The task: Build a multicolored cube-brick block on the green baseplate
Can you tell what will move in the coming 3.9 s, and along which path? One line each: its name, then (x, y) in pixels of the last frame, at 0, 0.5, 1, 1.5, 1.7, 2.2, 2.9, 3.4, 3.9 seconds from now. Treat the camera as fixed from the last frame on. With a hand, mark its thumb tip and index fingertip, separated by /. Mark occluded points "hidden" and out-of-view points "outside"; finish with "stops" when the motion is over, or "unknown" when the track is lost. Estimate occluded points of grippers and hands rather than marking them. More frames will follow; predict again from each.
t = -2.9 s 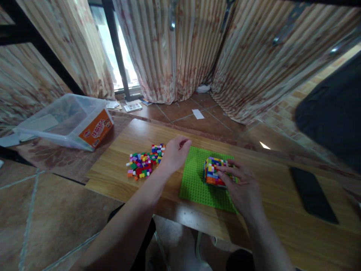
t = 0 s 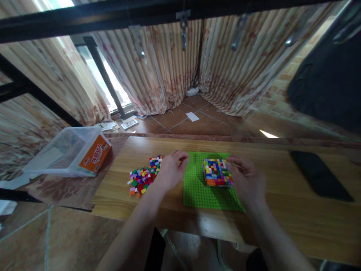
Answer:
left hand: (187, 160)/(190, 161) (216, 172)/(218, 174) (215, 171)/(214, 168) (213, 171)/(214, 168) (209, 171)/(214, 168) (210, 173)/(215, 168) (202, 167)/(208, 163) (169, 170)/(175, 171) (182, 167)/(185, 169)

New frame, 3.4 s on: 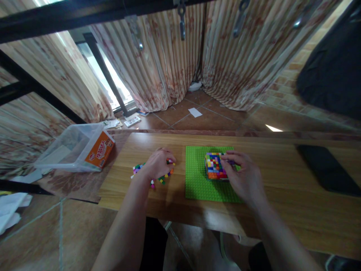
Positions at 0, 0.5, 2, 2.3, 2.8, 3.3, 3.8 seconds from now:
left hand: (170, 165)/(176, 166) (183, 162)/(186, 163) (211, 167)/(214, 169) (211, 167)/(214, 169) (171, 160)/(175, 160) (170, 173)/(175, 172) (171, 171)/(174, 171)

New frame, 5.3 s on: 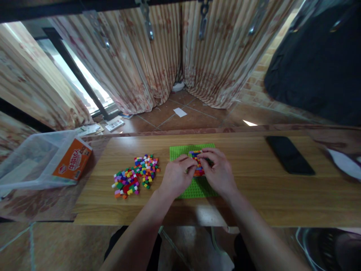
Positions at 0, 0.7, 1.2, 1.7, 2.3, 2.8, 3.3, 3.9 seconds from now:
left hand: (194, 166)/(198, 169) (190, 168)/(196, 165) (191, 168)/(195, 166) (165, 169)/(172, 166) (157, 170)/(162, 172) (185, 168)/(189, 169) (189, 168)/(192, 170) (189, 167)/(193, 168)
right hand: (202, 159)/(197, 158) (198, 162)/(195, 158) (198, 163)/(195, 157) (196, 163)/(195, 160) (200, 159)/(197, 158) (202, 156)/(198, 157) (200, 158)/(196, 158) (195, 162)/(194, 158)

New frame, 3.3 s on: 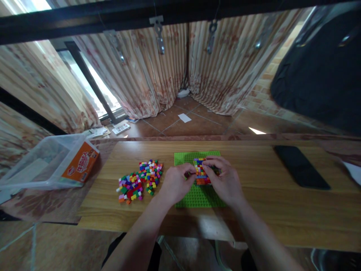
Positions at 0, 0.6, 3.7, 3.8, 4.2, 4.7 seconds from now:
small pale cube brick: hidden hidden hidden hidden (189, 167) (203, 175)
left hand: (194, 176)/(197, 177) (194, 175)/(198, 176) (147, 173)/(152, 171) (149, 170)/(153, 169) (187, 171)/(192, 172) (204, 176)/(205, 177)

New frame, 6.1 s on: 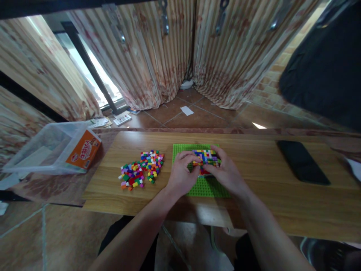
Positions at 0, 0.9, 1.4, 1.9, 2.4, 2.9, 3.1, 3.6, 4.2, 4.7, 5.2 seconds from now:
small orange cube brick: hidden hidden hidden hidden (189, 161) (198, 164) (200, 165) (196, 165) hidden hidden hidden
left hand: (196, 165)/(201, 163) (197, 167)/(202, 163) (179, 156)/(185, 152) (157, 154)/(158, 155) (188, 160)/(190, 163) (197, 165)/(200, 166) (198, 166)/(201, 166) (195, 167)/(196, 165) (191, 170)/(194, 162) stops
right hand: (204, 164)/(209, 147) (205, 164)/(207, 148) (206, 160)/(209, 149) (205, 159)/(208, 149) (207, 156)/(208, 148) (207, 156)/(208, 148) (207, 157)/(207, 148) (206, 157)/(208, 148) (200, 163)/(206, 148) (198, 163)/(206, 148) (197, 164)/(205, 147)

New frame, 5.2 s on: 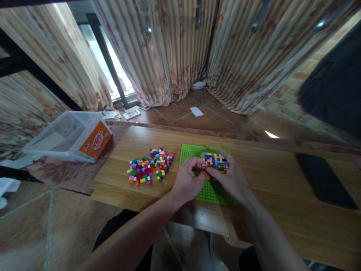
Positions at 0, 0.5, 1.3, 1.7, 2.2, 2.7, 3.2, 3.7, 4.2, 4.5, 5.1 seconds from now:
small cube brick: hidden hidden hidden hidden (205, 164) (211, 169) (212, 170) hidden hidden hidden hidden
left hand: (202, 173)/(206, 167) (200, 172)/(206, 167) (170, 155)/(171, 156) (174, 155)/(175, 157) (202, 165)/(209, 168) (209, 170)/(212, 173) (210, 170)/(213, 173) (210, 171)/(212, 178) (205, 170)/(212, 168) (205, 171)/(211, 165) (205, 171)/(210, 166)
right hand: (208, 167)/(217, 151) (209, 166)/(217, 151) (216, 161)/(219, 153) (216, 161)/(219, 153) (216, 161)/(218, 151) (217, 161)/(218, 151) (218, 160)/(218, 151) (217, 160)/(218, 151) (214, 165)/(218, 150) (212, 167)/(218, 150) (211, 166)/(218, 150)

